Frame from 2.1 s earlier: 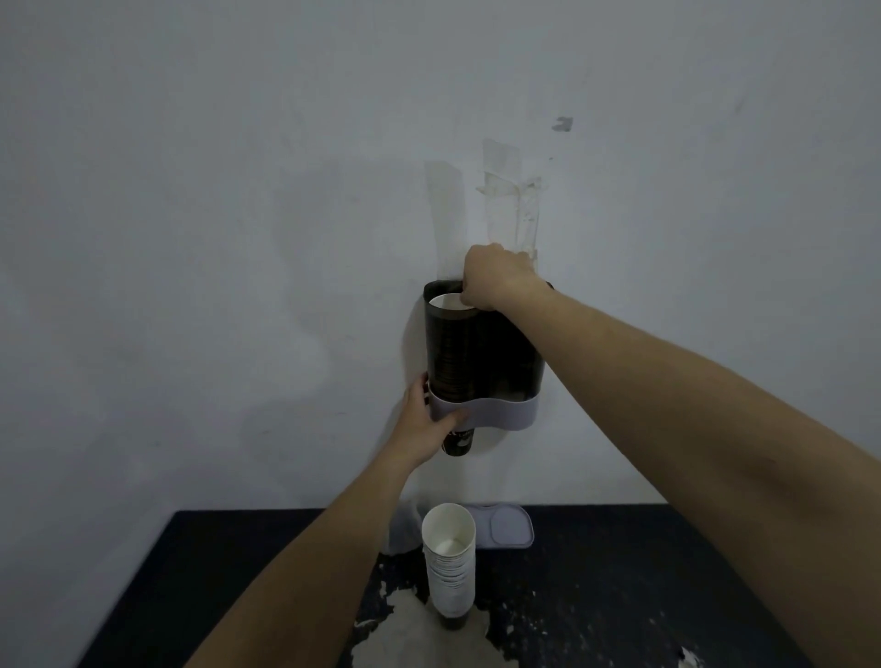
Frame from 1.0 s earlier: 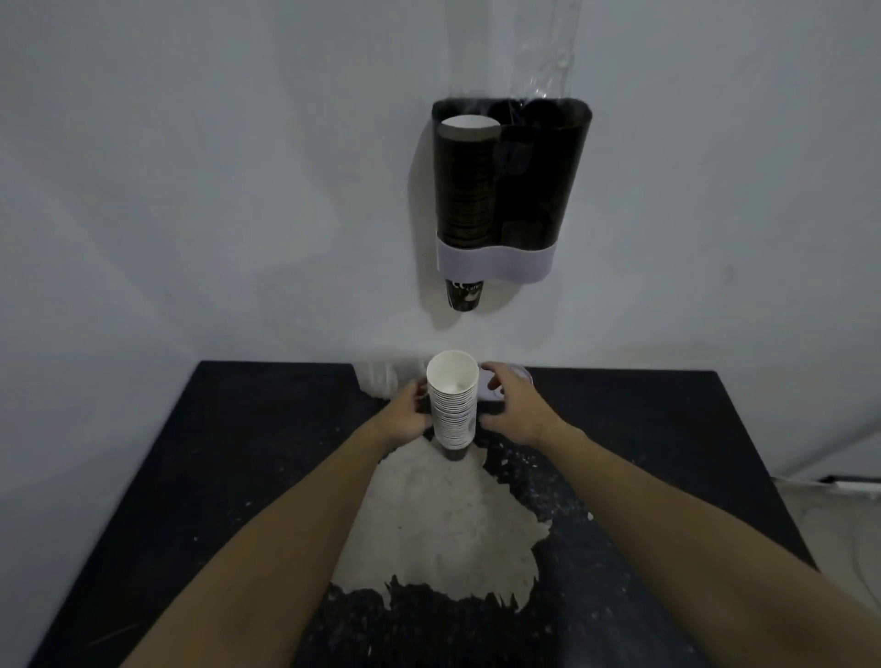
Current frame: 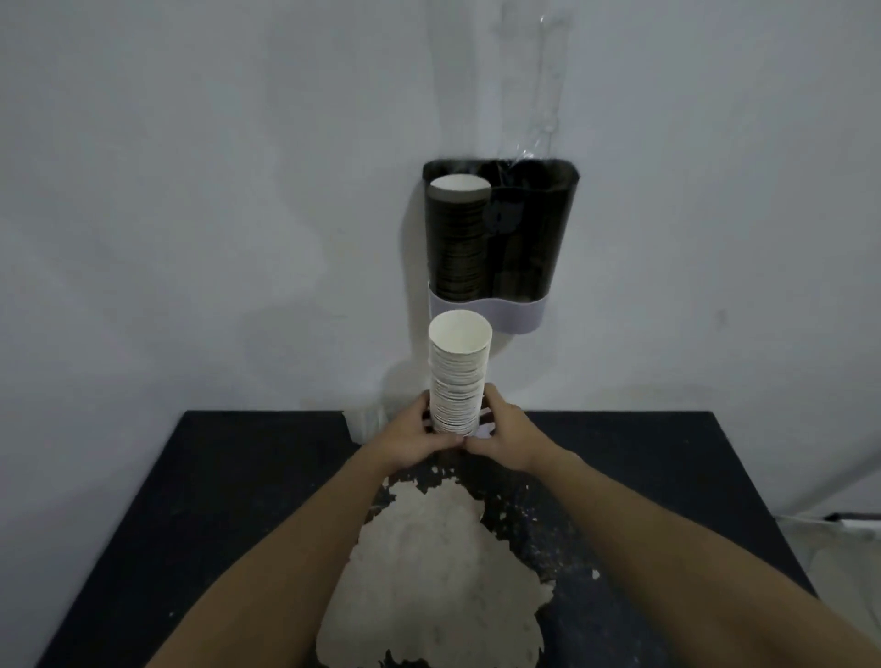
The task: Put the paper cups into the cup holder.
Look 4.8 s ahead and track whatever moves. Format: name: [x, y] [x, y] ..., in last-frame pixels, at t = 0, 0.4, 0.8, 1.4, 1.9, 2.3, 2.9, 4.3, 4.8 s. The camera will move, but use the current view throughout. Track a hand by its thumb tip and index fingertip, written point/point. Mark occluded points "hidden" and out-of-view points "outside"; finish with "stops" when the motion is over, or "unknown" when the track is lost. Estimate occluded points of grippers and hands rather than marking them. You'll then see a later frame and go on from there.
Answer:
stack of paper cups: [458, 379] [466, 256] [510, 5] [536, 47] [547, 157] [556, 155] [530, 245] [523, 260] [523, 260]
left hand: [471, 439]/[448, 392] [490, 339]/[456, 278] [553, 135]/[500, 70] [575, 143]/[516, 60] [570, 152]/[501, 157] [608, 113]/outside [555, 175]/[540, 164] [511, 116]/[519, 120] [380, 291]/[385, 282]
right hand: [454, 442]/[465, 391] [484, 347]/[496, 286] [544, 281]/[584, 209] [508, 258]/[555, 189] [515, 246]/[561, 181] [516, 245]/[561, 181] [517, 246]/[561, 183] [534, 292]/[555, 247] [546, 347]/[543, 346]

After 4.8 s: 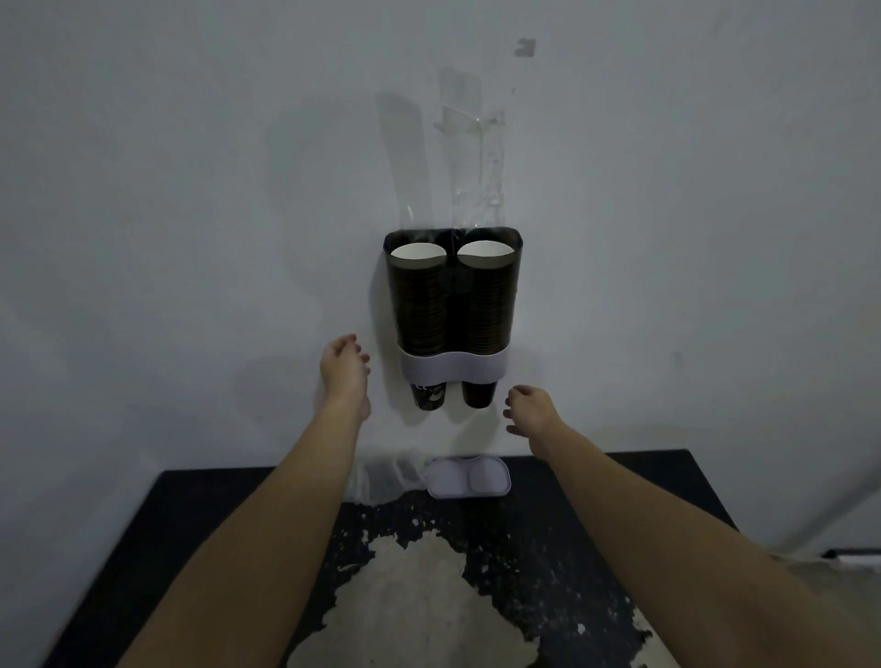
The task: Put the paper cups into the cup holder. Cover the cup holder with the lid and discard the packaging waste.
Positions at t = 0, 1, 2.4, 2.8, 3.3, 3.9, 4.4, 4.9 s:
lavender cup holder lid: [467, 477] [467, 477] [467, 477] [467, 477] [467, 477] [478, 462] [461, 452] [435, 373]
left hand: [351, 347]/[357, 339] [418, 394]/[430, 397] [416, 395]/[428, 395] [442, 434]/[453, 440] [435, 455]/[425, 464] [433, 446]/[430, 471] [419, 449]/[421, 451] [377, 371]/[366, 361]
right hand: [513, 395]/[512, 393] [488, 396]/[472, 400] [489, 396]/[473, 403] [492, 441]/[488, 446] [504, 473]/[512, 471] [514, 464]/[516, 461] [512, 455]/[511, 445] [497, 375]/[505, 361]

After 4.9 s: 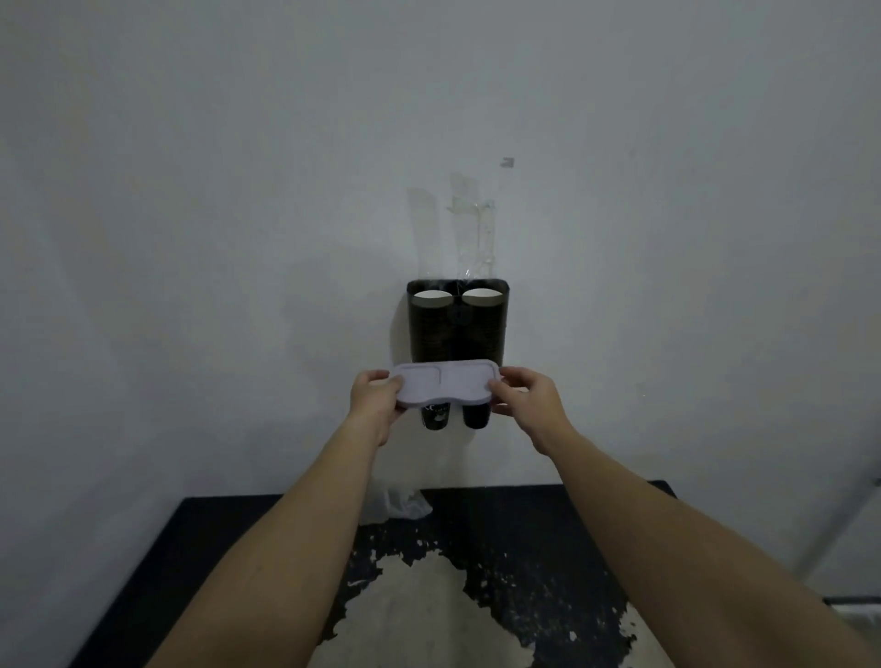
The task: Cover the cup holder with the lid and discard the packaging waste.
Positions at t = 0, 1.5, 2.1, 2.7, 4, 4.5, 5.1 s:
lavender cup holder lid: [445, 381] [459, 286] [456, 286] [445, 287] [460, 287] stops
clear plastic wrapper: [395, 504] [395, 504] [395, 504] [395, 504] [378, 497] [384, 486] [388, 472]
left hand: [399, 381]/[389, 376] [426, 286]/[403, 267] [446, 290]/[431, 275] [414, 272]/[400, 266] [367, 491]/[360, 497] [384, 480]/[386, 478] [385, 456]/[394, 462]
right hand: [492, 382]/[498, 375] [492, 285]/[513, 265] [469, 287]/[484, 289] [437, 290]/[449, 270] [391, 511]/[400, 485] [386, 493]/[393, 476] [392, 472]/[390, 456]

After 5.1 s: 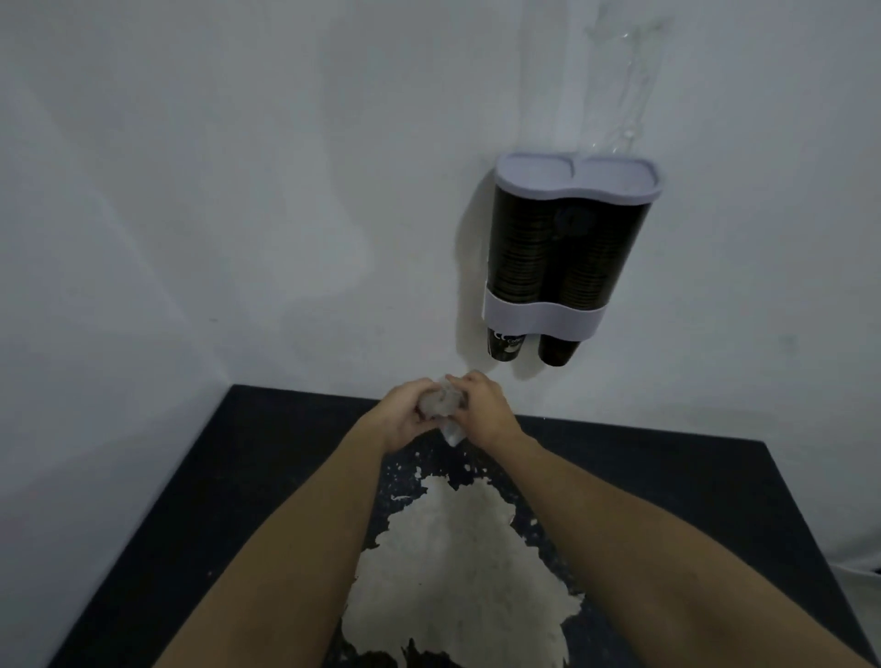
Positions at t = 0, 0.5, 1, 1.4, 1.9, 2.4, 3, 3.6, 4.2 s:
clear plastic wrapper: [443, 408] [451, 384] [460, 416] [446, 459] [441, 500] [403, 602] outside outside outside
left hand: [441, 390]/[451, 397] [454, 376]/[443, 368] [465, 376]/[470, 395] [439, 438]/[425, 426] [440, 471]/[440, 477] [408, 559]/[410, 539] outside outside outside
right hand: [448, 408]/[446, 388] [443, 387]/[451, 378] [470, 409]/[473, 414] [433, 465]/[447, 418] [433, 469]/[432, 484] [403, 576]/[400, 527] outside outside outside

